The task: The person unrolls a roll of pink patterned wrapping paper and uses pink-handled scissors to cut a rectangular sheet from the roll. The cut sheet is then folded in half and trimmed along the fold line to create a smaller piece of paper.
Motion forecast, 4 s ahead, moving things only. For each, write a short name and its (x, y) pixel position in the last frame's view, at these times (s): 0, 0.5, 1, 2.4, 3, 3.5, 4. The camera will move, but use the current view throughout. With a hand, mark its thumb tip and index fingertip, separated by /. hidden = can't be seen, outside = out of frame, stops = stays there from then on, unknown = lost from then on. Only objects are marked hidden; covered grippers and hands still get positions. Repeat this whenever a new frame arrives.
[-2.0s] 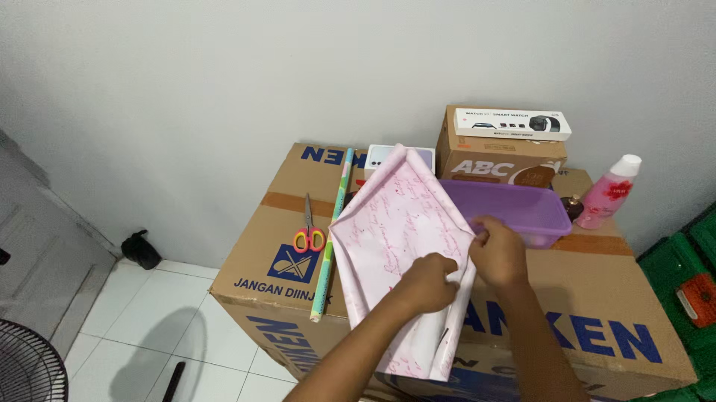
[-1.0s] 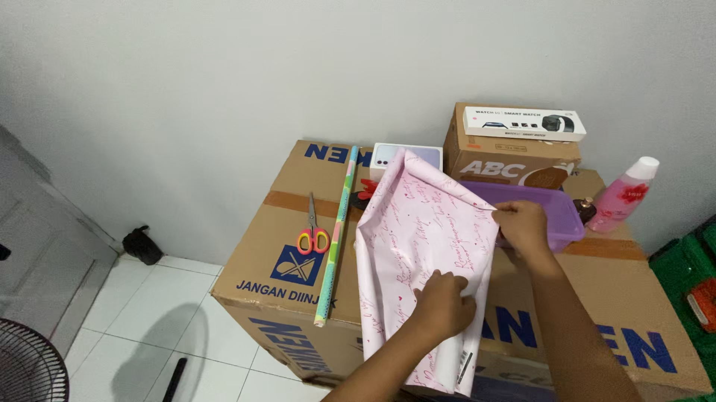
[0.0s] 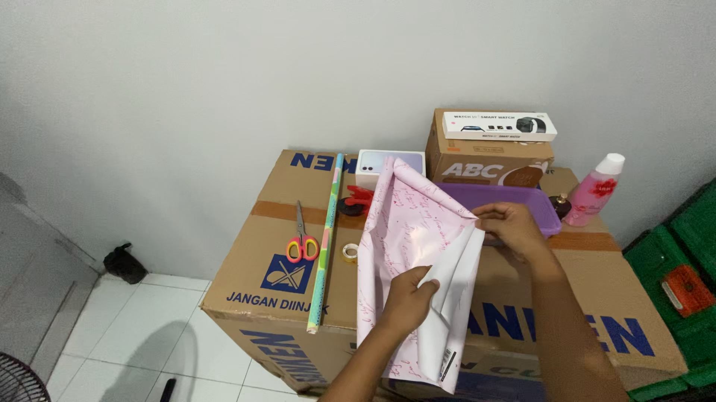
pink patterned wrapping paper: (416, 268) (409, 273) (401, 268) (432, 281) (448, 281) (443, 283) (440, 287)
left hand: (434, 283)/(441, 275) (463, 237)/(451, 239) (481, 238)/(468, 204) (429, 237)/(456, 204) (398, 226)/(432, 198) (428, 257)/(463, 229) (456, 204)/(445, 178)
right hand: (477, 225)/(473, 216) (477, 238)/(474, 228) (475, 244)/(465, 243) (477, 201)/(482, 208) (499, 198)/(499, 193) (484, 183)/(482, 182) (456, 182)/(460, 184)

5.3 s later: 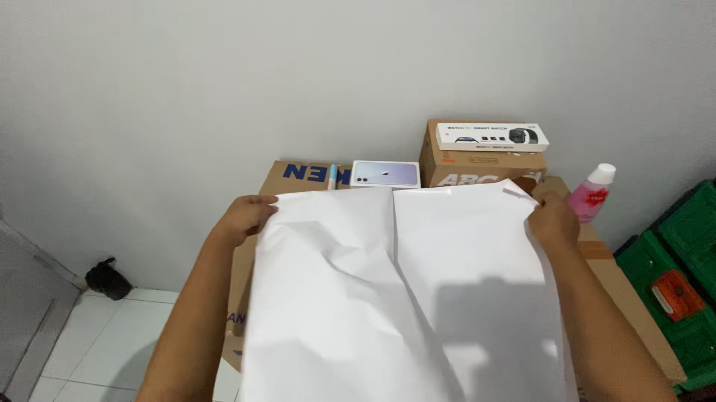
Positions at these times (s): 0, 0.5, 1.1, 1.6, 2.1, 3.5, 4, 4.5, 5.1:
pink patterned wrapping paper: (401, 296) (376, 282) (375, 236) (338, 253) (344, 241) (357, 216) (348, 221) (325, 247) (325, 264)
pink-handled scissors: hidden hidden hidden hidden hidden (280, 245) (314, 354) (396, 246) (379, 254)
left hand: (274, 212)/(276, 203) (234, 199)/(235, 179) (254, 174)/(250, 154) (274, 183)/(251, 170) (276, 234)/(253, 209) (287, 186)/(278, 167) (276, 197)/(267, 180) (252, 233)/(249, 214) (246, 252)/(245, 225)
right hand: (539, 206)/(539, 201) (544, 206)/(545, 206) (515, 141)/(529, 119) (377, 247)/(384, 224) (396, 235)/(412, 214) (295, 266)/(295, 265) (330, 352)/(346, 347) (393, 274)/(410, 247) (384, 279)/(392, 254)

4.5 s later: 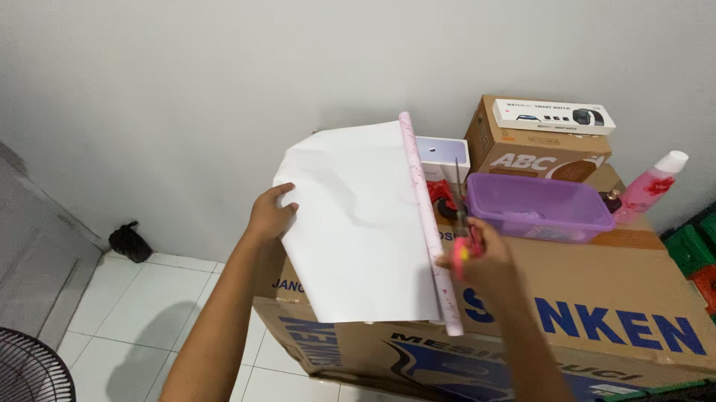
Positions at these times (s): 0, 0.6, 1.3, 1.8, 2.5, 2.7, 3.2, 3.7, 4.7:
pink patterned wrapping paper: (367, 223) (363, 240) (365, 243) (364, 242) (379, 236) (378, 240) (378, 233) (384, 233) (384, 228)
pink-handled scissors: (461, 223) (430, 233) (456, 235) (448, 237) (476, 242) (507, 248) (500, 358) (512, 394) (474, 384)
left hand: (296, 205)/(291, 186) (287, 223)/(285, 197) (415, 269)/(416, 238) (412, 272)/(413, 242) (408, 280)/(459, 272) (421, 289)/(462, 272) (445, 295)/(467, 262) (449, 288)/(465, 259) (450, 289)/(467, 264)
right hand: (447, 252)/(461, 226) (426, 257)/(435, 234) (454, 258)/(464, 236) (445, 262)/(451, 238) (475, 263)/(480, 242) (504, 269)/(508, 248) (506, 368)/(494, 374) outside (477, 394)/(467, 399)

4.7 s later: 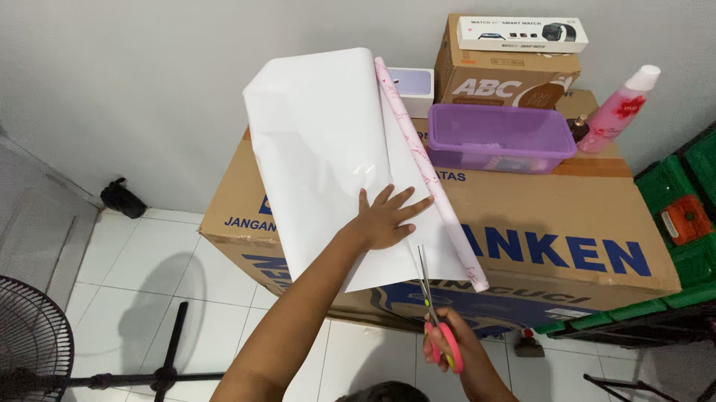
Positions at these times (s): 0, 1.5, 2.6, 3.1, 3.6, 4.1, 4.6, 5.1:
pink-handled scissors: (432, 313) (426, 296) (426, 282) (421, 260) (420, 251) (418, 241) (416, 234) (415, 226)
left hand: (414, 227)/(431, 202) (415, 219)/(430, 200) (400, 221)/(427, 199) (399, 213)/(427, 194) (398, 213)/(420, 183) (395, 210)/(417, 178) (388, 203)/(405, 168) (385, 205)/(394, 166)
right hand: (433, 321)/(426, 326) (422, 301)/(420, 311) (419, 287)/(424, 297) (415, 263)/(421, 277) (415, 253)/(422, 269) (412, 243)/(422, 260) (409, 237)/(420, 252) (407, 230)/(420, 242)

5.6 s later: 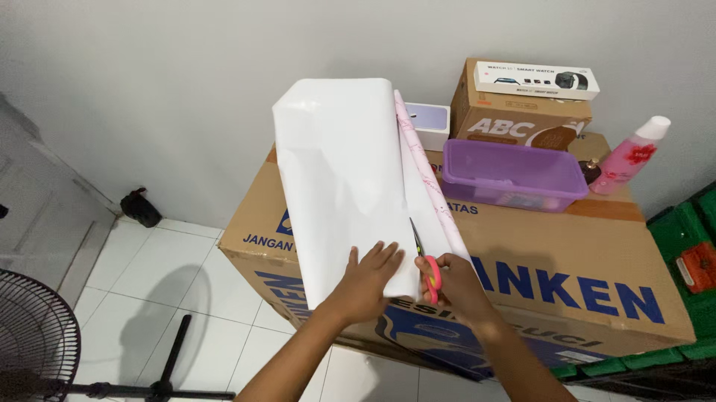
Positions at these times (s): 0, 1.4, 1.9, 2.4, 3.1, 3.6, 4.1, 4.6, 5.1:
pink patterned wrapping paper: (358, 192) (351, 195) (355, 195) (354, 202) (394, 184) (392, 189) (404, 184) (437, 170) (458, 159)
pink-handled scissors: (423, 255) (419, 227) (414, 235) (415, 238) (455, 228) (454, 223) (465, 229) (491, 196) (532, 190)
left hand: (391, 303)/(405, 254) (400, 296)/(402, 258) (401, 186)/(395, 183) (420, 174)/(399, 175) (443, 181)/(454, 170) (422, 195)/(411, 162) (406, 129)/(371, 94) (374, 45)/(337, 28) (337, 62)/(305, 74)
right hand: (419, 257)/(427, 271) (411, 228)/(423, 241) (404, 241)/(424, 247) (398, 251)/(425, 255) (445, 234)/(453, 243) (452, 234)/(449, 231) (463, 243)/(467, 224) (494, 220)/(504, 199) (537, 202)/(541, 177)

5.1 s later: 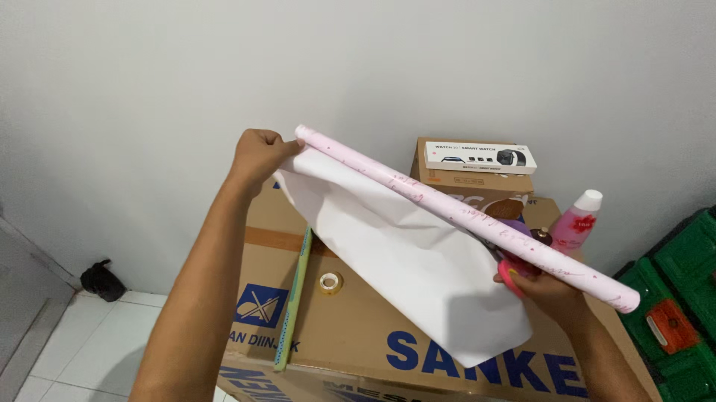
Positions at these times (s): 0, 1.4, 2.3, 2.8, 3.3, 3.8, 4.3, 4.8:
pink patterned wrapping paper: (425, 232) (417, 207) (392, 212) (386, 212) (385, 217) (384, 218) (381, 224) (370, 233)
pink-handled scissors: (500, 259) (541, 231) (512, 248) (502, 247) (497, 251) (490, 248) (478, 249) (460, 257)
left hand: (304, 144)/(273, 157) (314, 163)/(326, 102) (295, 184)/(307, 126) (287, 187)/(299, 127) (288, 192)/(298, 135) (285, 198)/(294, 140) (286, 206)/(294, 149) (282, 224)/(296, 166)
right hand: (506, 271)/(507, 246) (555, 237)/(545, 230) (522, 256)/(512, 244) (516, 254)/(503, 247) (514, 258)/(498, 251) (504, 256)/(492, 246) (491, 251)/(480, 247) (472, 256)/(459, 255)

